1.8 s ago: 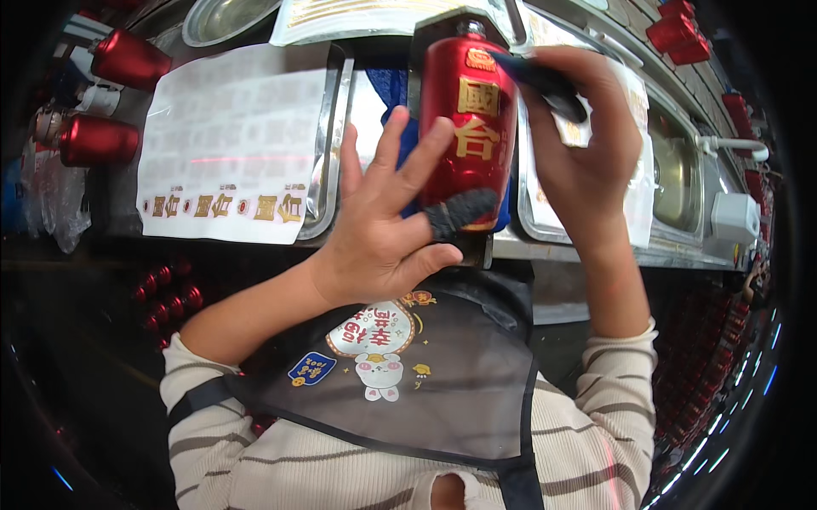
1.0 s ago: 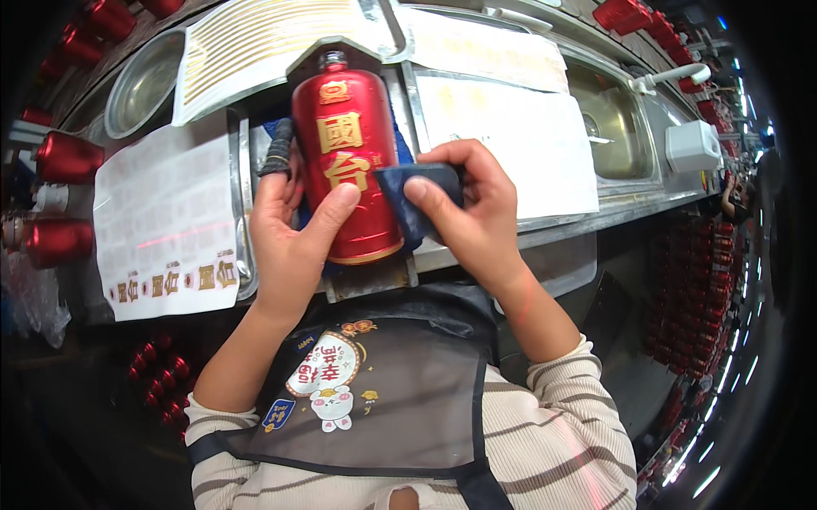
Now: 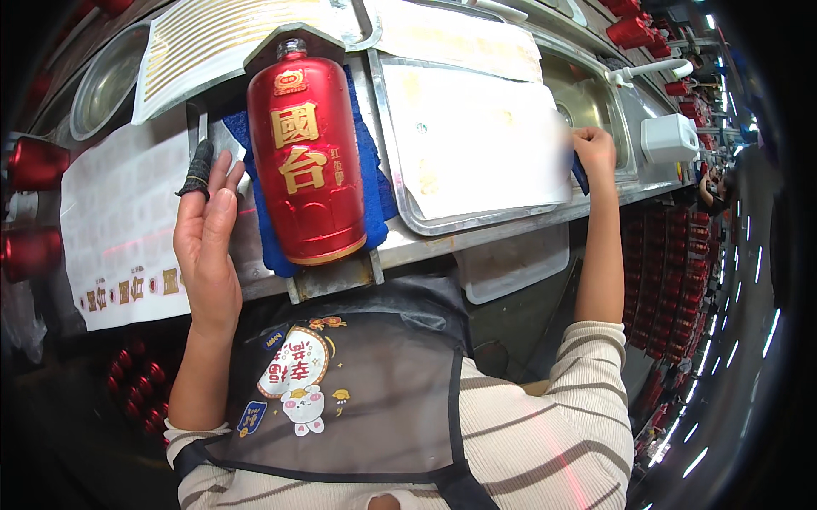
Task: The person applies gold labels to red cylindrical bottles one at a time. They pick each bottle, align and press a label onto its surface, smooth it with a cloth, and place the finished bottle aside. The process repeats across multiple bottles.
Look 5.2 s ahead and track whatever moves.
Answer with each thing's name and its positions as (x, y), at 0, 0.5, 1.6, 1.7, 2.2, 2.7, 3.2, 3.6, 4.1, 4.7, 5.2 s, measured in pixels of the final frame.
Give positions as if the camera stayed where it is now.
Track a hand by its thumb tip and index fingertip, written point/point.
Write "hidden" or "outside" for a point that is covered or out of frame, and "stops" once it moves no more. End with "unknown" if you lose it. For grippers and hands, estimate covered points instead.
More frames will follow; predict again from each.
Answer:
dark blue squeegee: (581, 173) (620, 276) (418, 260) (418, 260) (436, 242) (401, 251) (404, 254) (407, 250) (410, 249) (398, 252) (413, 261)
gold label strip with green emblem: hidden (503, 196) (321, 211) (323, 210) (324, 210) stops
left hand: (216, 195)/(223, 162) (467, 219)/(464, 145) (252, 213)/(237, 189) (255, 213)/(241, 191) (251, 200)/(228, 153) (294, 203)/(270, 141) (295, 205)/(275, 146) (321, 208)/(284, 150) (319, 207)/(288, 158) (320, 207)/(286, 154) (282, 211)/(253, 149)
right hand: (563, 132)/(573, 140) (554, 201)/(581, 186) (381, 202)/(390, 198) (381, 201)/(389, 197) (412, 170)/(416, 149) (352, 190)/(368, 150) (354, 187)/(370, 148) (358, 192)/(371, 149) (358, 180)/(369, 147) (343, 183)/(366, 148) (363, 207)/(372, 151)

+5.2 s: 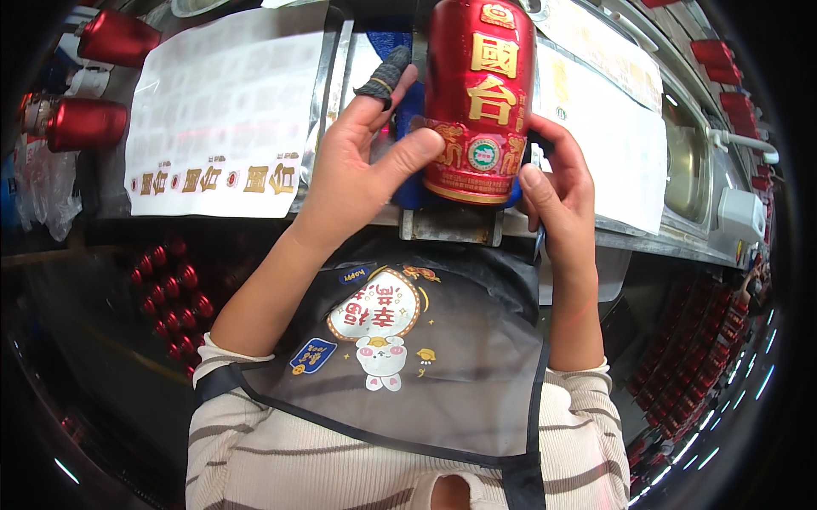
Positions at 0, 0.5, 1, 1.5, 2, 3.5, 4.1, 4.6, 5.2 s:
dark blue squeegee: (539, 237) (523, 245) (520, 249) (533, 240) (523, 245) stops
left hand: (435, 138)/(409, 68) (456, 177)/(436, 106) (451, 163)/(435, 95) (453, 166)/(426, 82) (459, 171)/(429, 88) (452, 179)/(422, 91) (454, 170)/(431, 96) stops
right hand: (513, 166)/(525, 117) (504, 173)/(531, 126) (503, 172)/(530, 125) (522, 169)/(528, 128) (510, 170)/(524, 125) (498, 180)/(519, 124) (500, 178)/(523, 124) stops

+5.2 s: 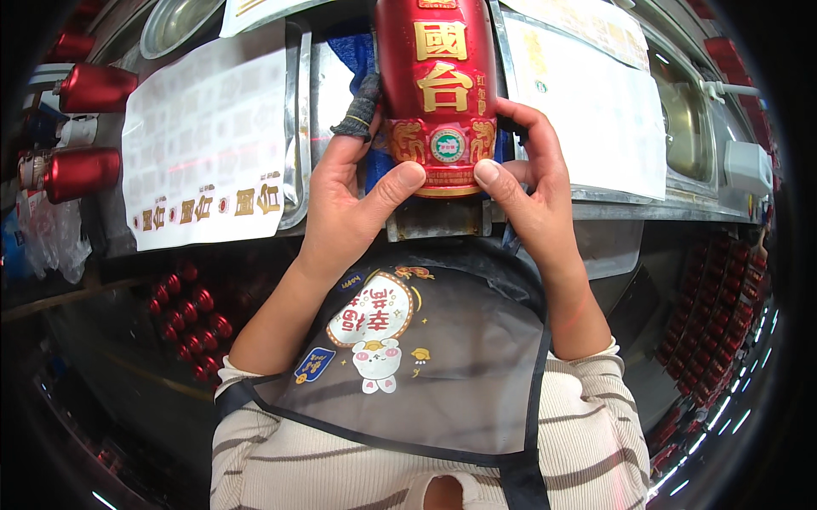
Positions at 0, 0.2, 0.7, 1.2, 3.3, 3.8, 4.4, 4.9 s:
red bottle with gold characters: (437, 89) (440, 87) (439, 87) (433, 84) (438, 83) (454, 83) (464, 79) (449, 82)
dark blue squeegee: (511, 237) (519, 230) (516, 163) (513, 168) (532, 166) (485, 200) (508, 162) (541, 103)
gold label strip with green emblem: (446, 144) (450, 145) (449, 147) (444, 147) (457, 144) (469, 142) (472, 133) (469, 140)
left hand: (423, 167)/(394, 94) (426, 169)/(391, 91) (427, 166)/(396, 97) (456, 129)/(421, 93) (429, 136)/(397, 69) (406, 131)/(391, 74) (413, 167)/(409, 96) (452, 201)/(446, 111)
right hand: (474, 164)/(495, 103) (501, 148)/(504, 110) (501, 155)/(522, 124) (511, 152)/(532, 134) (525, 167)/(559, 139) (464, 186)/(470, 163) (519, 193)/(497, 170) (530, 103)/(547, 85)

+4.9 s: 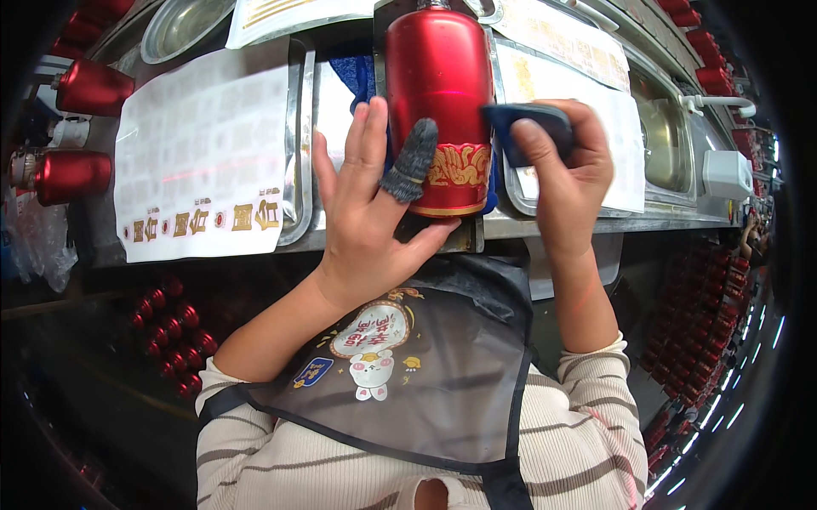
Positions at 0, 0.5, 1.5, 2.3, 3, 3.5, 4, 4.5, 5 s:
red bottle with gold characters: (439, 110) (421, 121) (422, 116) (415, 118) (431, 114) (428, 119) (435, 111) stops
dark blue squeegee: (523, 130) (482, 209) (490, 241) (524, 197) (507, 205) (516, 201) (463, 226) (476, 190) (440, 232)
gold label strip with green emblem: (456, 164) (430, 185) (431, 188) (421, 184) (427, 176) (431, 179) (442, 176) (440, 175) (448, 175)
left hand: (438, 221)/(436, 138) (429, 231)/(411, 150) (423, 181)/(371, 142) (420, 244)/(373, 123) (430, 218)/(376, 111) (432, 221)/(393, 132) (421, 218)/(431, 169) (428, 215)/(420, 128) (454, 215)/(428, 104)
right hand: (513, 130)/(530, 113) (475, 206)/(495, 177) (456, 176)/(482, 167) (533, 157)/(529, 147) (497, 196)/(524, 173) (515, 183)/(533, 166) (465, 251)/(457, 242) (483, 229)/(466, 211) (464, 254)/(441, 233)

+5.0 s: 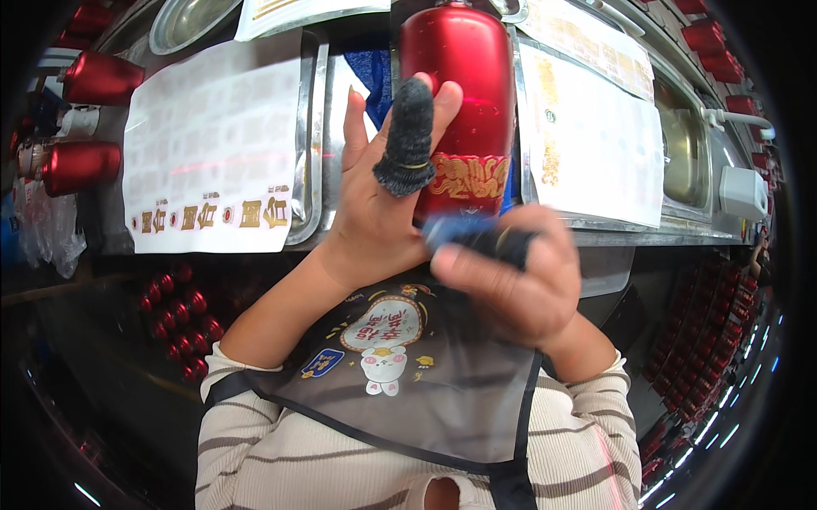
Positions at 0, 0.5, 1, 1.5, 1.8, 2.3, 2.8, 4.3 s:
dark blue squeegee: (457, 233) (492, 257) (492, 247) (485, 243) (491, 248) (484, 244) (481, 243) (519, 235)
gold label strip with green emblem: (467, 175) (449, 178) (456, 178) (460, 174) (463, 171) (463, 180) (457, 175) (477, 169)
left hand: (471, 214)/(450, 101) (436, 168)/(407, 112) (416, 144)/(407, 90) (449, 175)/(404, 92) (448, 171)/(407, 91) (456, 159)/(416, 96) (411, 152)/(401, 90) (439, 212)/(434, 149)
right hand: (480, 256)/(458, 236) (465, 180)/(508, 154) (471, 165)/(516, 144) (460, 165)/(523, 143) (460, 175)/(523, 144) (465, 166)/(520, 139) (450, 170)/(520, 143) (481, 253)/(508, 204)

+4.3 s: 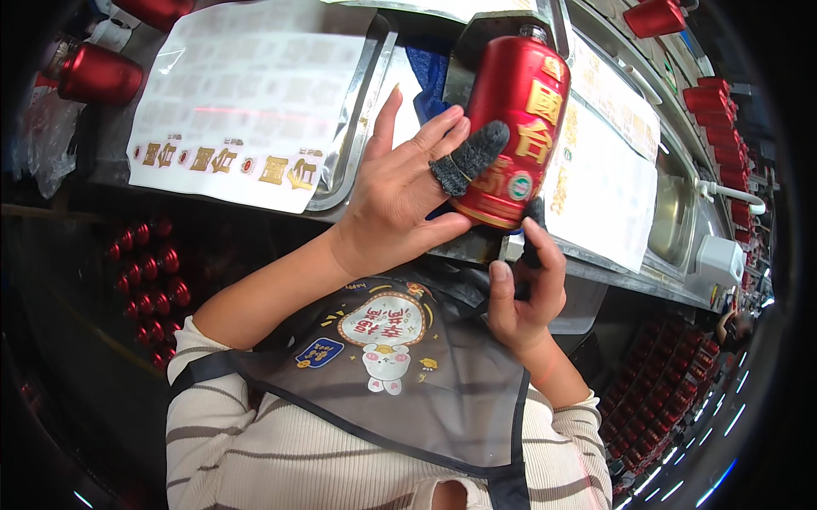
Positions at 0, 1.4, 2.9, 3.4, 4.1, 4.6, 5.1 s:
red bottle with gold characters: (513, 127) (525, 133) (256, 406) hidden hidden hidden hidden
dark blue squeegee: (530, 249) hidden (444, 64) (559, 189) (547, 239) hidden hidden
gold label strip with green emblem: (508, 182) (528, 160) hidden hidden hidden hidden hidden
plain red bottle: (98, 75) (98, 75) (98, 75) (98, 75) (174, 73) (511, 200) (497, 155)
left hand: (463, 213)/(479, 154) (568, 38)/(524, 21) (253, 407)/(255, 413) (106, 267)/(91, 267) (61, 59)/(113, 27) (539, 89)/(524, 110) (561, 136)/(494, 88)
right hand: (491, 260)/(527, 220) (496, 193)/(560, 133) (444, 92)/(423, 21) (601, 121)/(548, 130) (532, 186)/(534, 158) (477, 291)/(591, 192) (480, 235)/(559, 145)

